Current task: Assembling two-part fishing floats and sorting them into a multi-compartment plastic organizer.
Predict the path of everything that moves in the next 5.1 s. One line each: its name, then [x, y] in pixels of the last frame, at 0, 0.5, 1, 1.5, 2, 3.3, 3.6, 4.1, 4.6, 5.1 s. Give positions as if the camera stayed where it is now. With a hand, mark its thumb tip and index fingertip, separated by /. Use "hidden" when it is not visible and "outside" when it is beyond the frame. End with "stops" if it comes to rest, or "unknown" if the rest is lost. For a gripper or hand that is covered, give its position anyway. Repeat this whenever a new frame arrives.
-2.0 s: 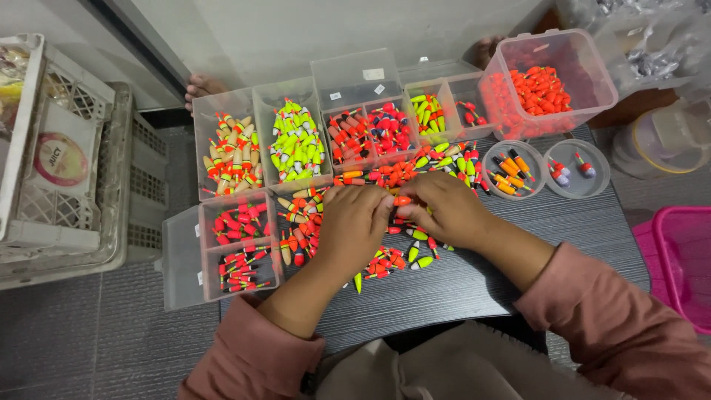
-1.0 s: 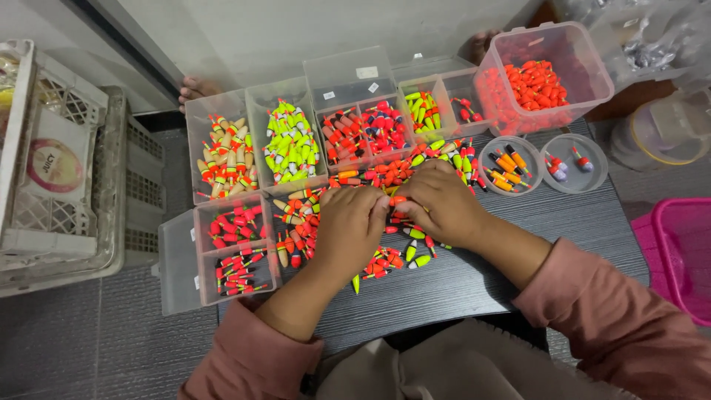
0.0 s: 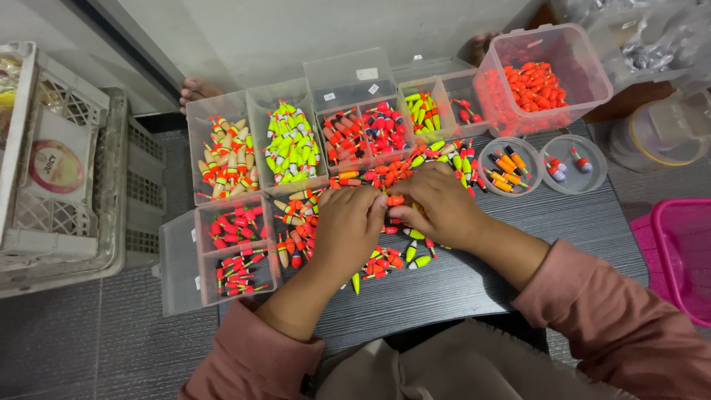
red and navy fishing float: hidden hidden hidden [408, 183] [395, 198] [393, 195] [393, 194] [397, 198] [397, 198] [398, 204]
left hand: [384, 199]/[380, 206] [388, 199]/[386, 197] [379, 196]/[382, 181] [390, 201]/[389, 181] [389, 204]/[388, 201] [386, 203]/[384, 206] [384, 201]/[384, 206] [388, 203]/[386, 209] stops
right hand: [390, 213]/[391, 190] [393, 203]/[399, 191] [512, 114]/[519, 99] [406, 191]/[406, 174] [396, 202]/[399, 191] [395, 201]/[393, 186] [394, 204]/[395, 182] [394, 208]/[397, 182] [393, 211]/[397, 187] [400, 201]/[402, 200]

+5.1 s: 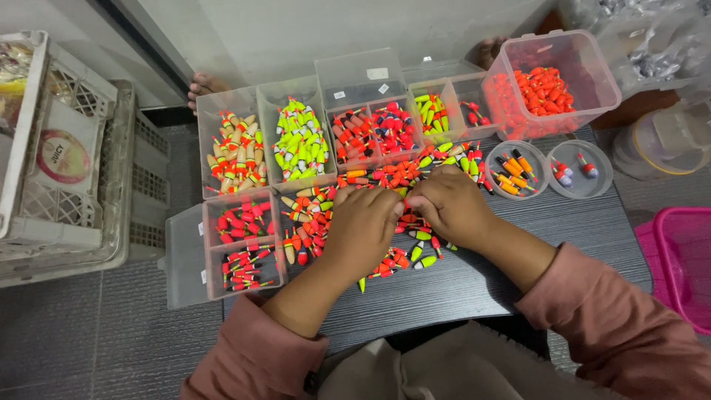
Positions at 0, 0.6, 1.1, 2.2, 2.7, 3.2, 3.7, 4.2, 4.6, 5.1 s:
red and navy fishing float: [405, 203] [412, 145] hidden hidden hidden hidden hidden hidden hidden hidden
left hand: [401, 206]/[399, 209] [379, 189]/[379, 170] [378, 189]/[378, 165] [394, 206]/[393, 204] [389, 202]/[390, 202] [385, 195]/[389, 205] stops
right hand: [408, 200]/[409, 200] [415, 154]/[417, 140] [415, 182]/[416, 170] [397, 196]/[399, 185] [398, 193]/[397, 189] [398, 191]/[396, 181] [395, 193]/[391, 179] [391, 199]/[391, 184] stops

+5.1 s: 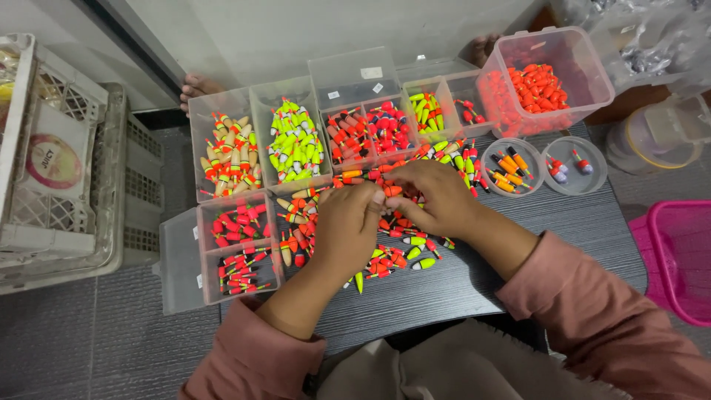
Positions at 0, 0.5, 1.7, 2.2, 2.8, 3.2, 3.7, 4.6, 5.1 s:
left hand: [380, 193]/[382, 207] [386, 196]/[387, 193] [387, 194]/[388, 185] [388, 199]/[387, 193] [377, 190]/[378, 195] [380, 191]/[382, 198] stops
right hand: [387, 202]/[386, 178] [395, 192]/[391, 188] [466, 161]/[474, 158] [397, 200]/[394, 185] [390, 196]/[389, 181] stops

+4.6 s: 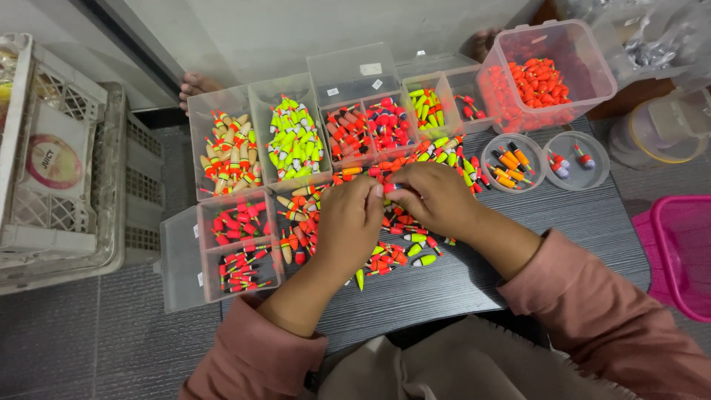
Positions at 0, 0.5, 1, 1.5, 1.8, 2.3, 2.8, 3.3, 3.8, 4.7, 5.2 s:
pink-red fishing float: [389, 188] [388, 188] [388, 186] [387, 188] [404, 136] hidden hidden hidden hidden hidden hidden
left hand: [377, 185]/[380, 199] [380, 188]/[380, 198] [375, 185]/[378, 197] [376, 184]/[379, 198] [374, 184]/[372, 175] [371, 184]/[371, 172] [370, 185]/[369, 170] [390, 195]/[386, 197] [393, 194]/[385, 192] stops
right hand: [389, 193]/[390, 179] [390, 191]/[390, 181] [391, 188]/[387, 178] [388, 191]/[386, 180] [406, 144]/[414, 137] [478, 149]/[478, 145] [453, 182]/[459, 170] [403, 194]/[396, 185] [399, 183]/[402, 196] [399, 184]/[408, 199] [402, 180]/[414, 197]

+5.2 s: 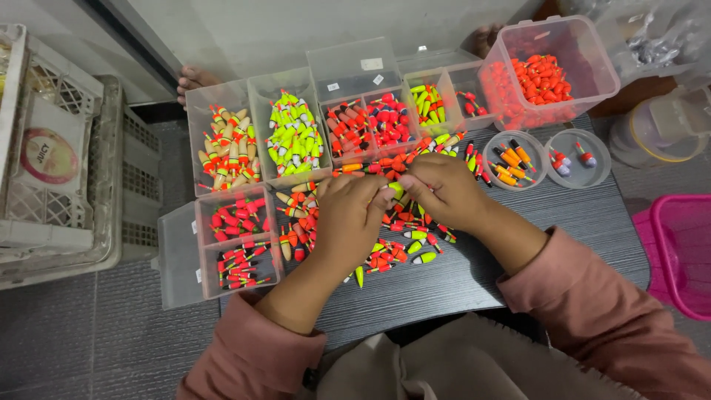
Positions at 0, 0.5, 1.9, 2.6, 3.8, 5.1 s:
left hand: [391, 190]/[389, 185] [390, 192]/[393, 191] [387, 192]/[392, 181] [293, 163]/[283, 159] [382, 194]/[387, 180] [396, 190]/[387, 173]
right hand: [403, 177]/[414, 194] [402, 179]/[410, 194] [404, 176]/[412, 195] [415, 164]/[407, 174] [411, 202]/[403, 182] [403, 173]/[399, 184]

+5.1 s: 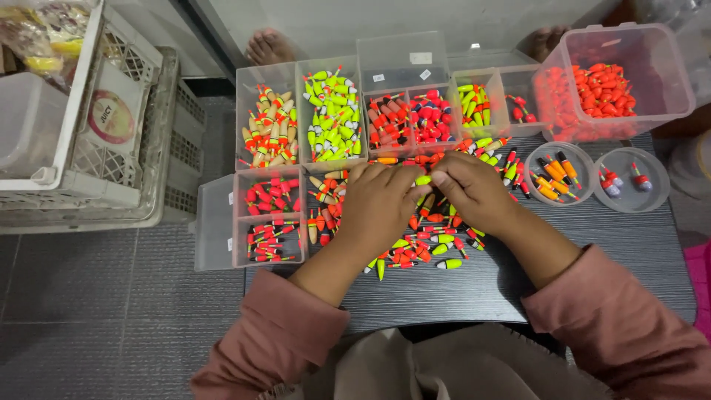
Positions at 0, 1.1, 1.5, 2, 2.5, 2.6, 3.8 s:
left hand: [427, 189]/[420, 171] [426, 186]/[417, 171] [423, 190]/[424, 174] [423, 187]/[423, 173] [422, 185]/[420, 169] [423, 182]/[417, 168] [406, 196]/[402, 182]
right hand: [436, 174]/[431, 184] [438, 171]/[436, 185] [437, 172]/[435, 187] [436, 174]/[435, 188] [440, 170]/[438, 184] [440, 170]/[437, 183] [404, 213]/[410, 205]

